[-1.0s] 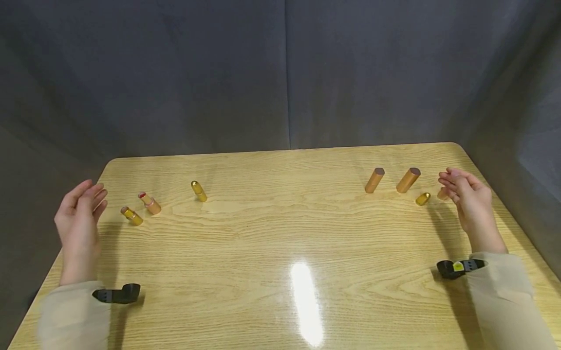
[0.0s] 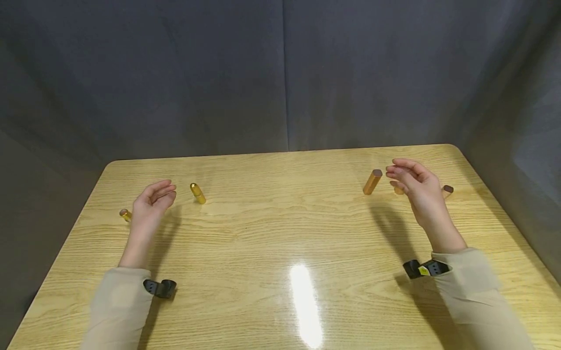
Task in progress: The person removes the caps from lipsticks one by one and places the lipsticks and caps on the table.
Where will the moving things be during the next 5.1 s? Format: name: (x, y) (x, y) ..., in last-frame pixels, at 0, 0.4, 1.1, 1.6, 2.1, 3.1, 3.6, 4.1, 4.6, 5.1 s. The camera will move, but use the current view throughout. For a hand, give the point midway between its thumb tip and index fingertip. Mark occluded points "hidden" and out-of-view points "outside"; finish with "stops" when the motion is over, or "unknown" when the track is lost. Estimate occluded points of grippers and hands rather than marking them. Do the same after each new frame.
gold lipstick base: (201, 198) (201, 198) (201, 198) (202, 199) (211, 202) (237, 205) (245, 207) (252, 210) (255, 210) (259, 206)
gold bullet-shaped lipstick cap: (195, 189) (195, 189) (195, 189) (196, 188) (207, 186) (236, 186) (246, 190) (255, 192) (261, 193) (266, 190)
left hand: (181, 186) (191, 188) (202, 188) (204, 188) (214, 187) (241, 188) (251, 191) (258, 196) (261, 200) (263, 199)
right hand: (388, 166) (363, 171) (338, 175) (328, 173) (319, 174) (288, 181) (275, 184) (268, 184) (263, 191) (267, 188)

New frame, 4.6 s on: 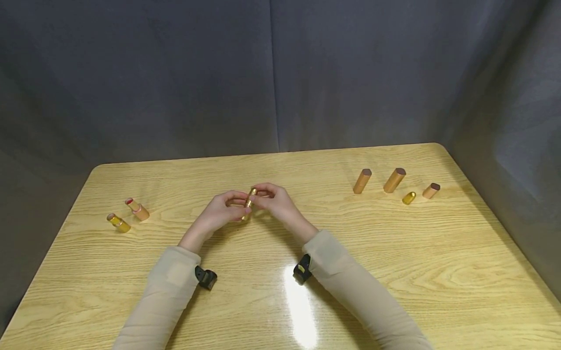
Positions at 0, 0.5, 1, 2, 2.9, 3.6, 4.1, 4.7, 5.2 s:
gold lipstick base: (246, 211) (250, 207) (254, 200) (258, 202) (261, 198) (258, 197) (237, 195) (206, 191) (190, 193)
gold bullet-shaped lipstick cap: (252, 194) (257, 191) (261, 187) (265, 189) (269, 186) (281, 178) (288, 181) (311, 183) (333, 189)
left hand: (253, 201) (255, 200) (259, 198) (262, 200) (263, 196) (259, 199) (242, 196) (213, 191) (198, 193)
right hand: (254, 192) (259, 189) (260, 187) (266, 189) (268, 186) (280, 179) (289, 179) (310, 182) (330, 186)

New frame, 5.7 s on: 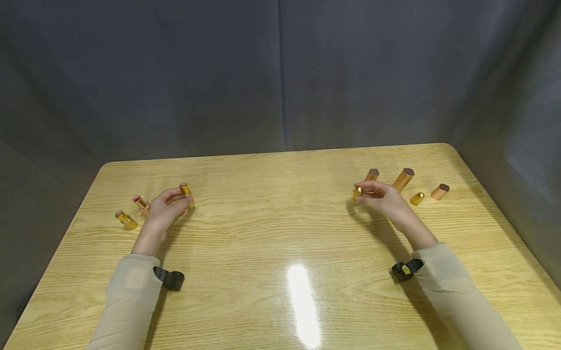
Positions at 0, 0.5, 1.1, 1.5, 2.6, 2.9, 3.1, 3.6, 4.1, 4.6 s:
gold bullet-shaped lipstick cap: (357, 193) (369, 200) (376, 204) stops
left hand: (196, 193) (193, 193) (192, 195) (192, 194) (192, 195) (192, 196) (191, 195) (188, 190) (186, 185) (186, 176)
right hand: (353, 191) (364, 197) (371, 201) (371, 203) (372, 202) (373, 197) (375, 194) (378, 181) (373, 174) (368, 172)

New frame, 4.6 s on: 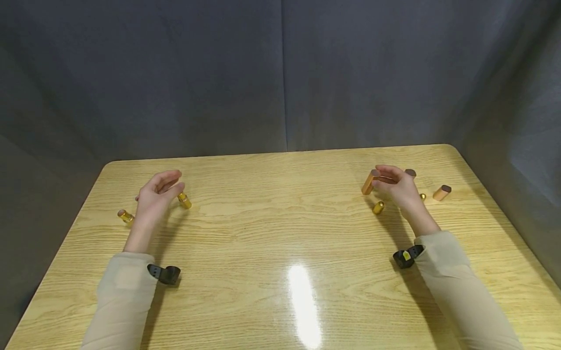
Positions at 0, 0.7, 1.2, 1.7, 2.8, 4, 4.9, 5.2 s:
rose-gold lipstick base: (366, 189) (364, 189) (349, 185) (330, 186) (287, 204) stops
rose-gold hexagonal lipstick cap: (372, 177) (370, 177) (357, 172) (338, 173) (294, 187) stops
left hand: (188, 176) (214, 174) (241, 185) (262, 194) (288, 202) stops
right hand: (370, 173) (365, 174) (356, 168) (338, 169) (297, 182) stops

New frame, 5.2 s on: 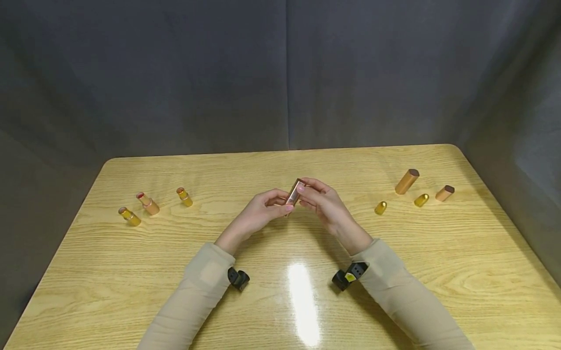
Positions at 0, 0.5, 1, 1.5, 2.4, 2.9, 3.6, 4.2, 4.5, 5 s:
rose-gold lipstick base: (291, 202) (290, 203) (290, 205) (290, 206) (285, 202) (279, 199) (267, 194) (256, 191) stops
rose-gold hexagonal lipstick cap: (298, 188) (298, 189) (300, 189) (302, 189) (317, 178) (328, 174) (349, 170) (359, 170) (361, 172) (361, 176)
left hand: (295, 202) (295, 202) (294, 203) (293, 206) (286, 205) (279, 202) (268, 197) (259, 194) stops
right hand: (300, 185) (300, 185) (301, 185) (303, 184) (319, 175) (330, 169) (348, 165) (357, 165) (359, 167) (359, 171)

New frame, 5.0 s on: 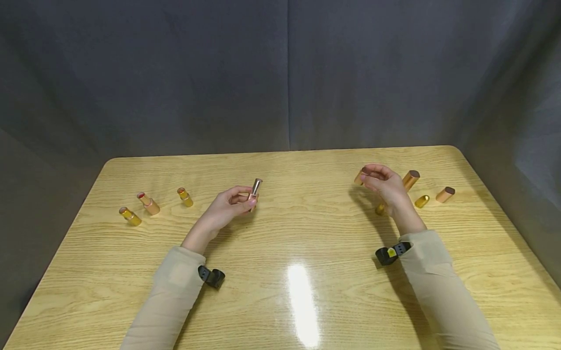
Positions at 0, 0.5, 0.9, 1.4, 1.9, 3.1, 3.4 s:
rose-gold lipstick base: (254, 192) (255, 191) (254, 191) (253, 190) (252, 188) (235, 186) (233, 187)
rose-gold hexagonal lipstick cap: (361, 177) (363, 183) (363, 189) stops
left hand: (258, 195) (258, 195) (258, 194) (257, 193) (255, 191) (242, 188) (239, 188)
right hand: (360, 172) (357, 178) (357, 184) (357, 187) (359, 186) (377, 168) (389, 162)

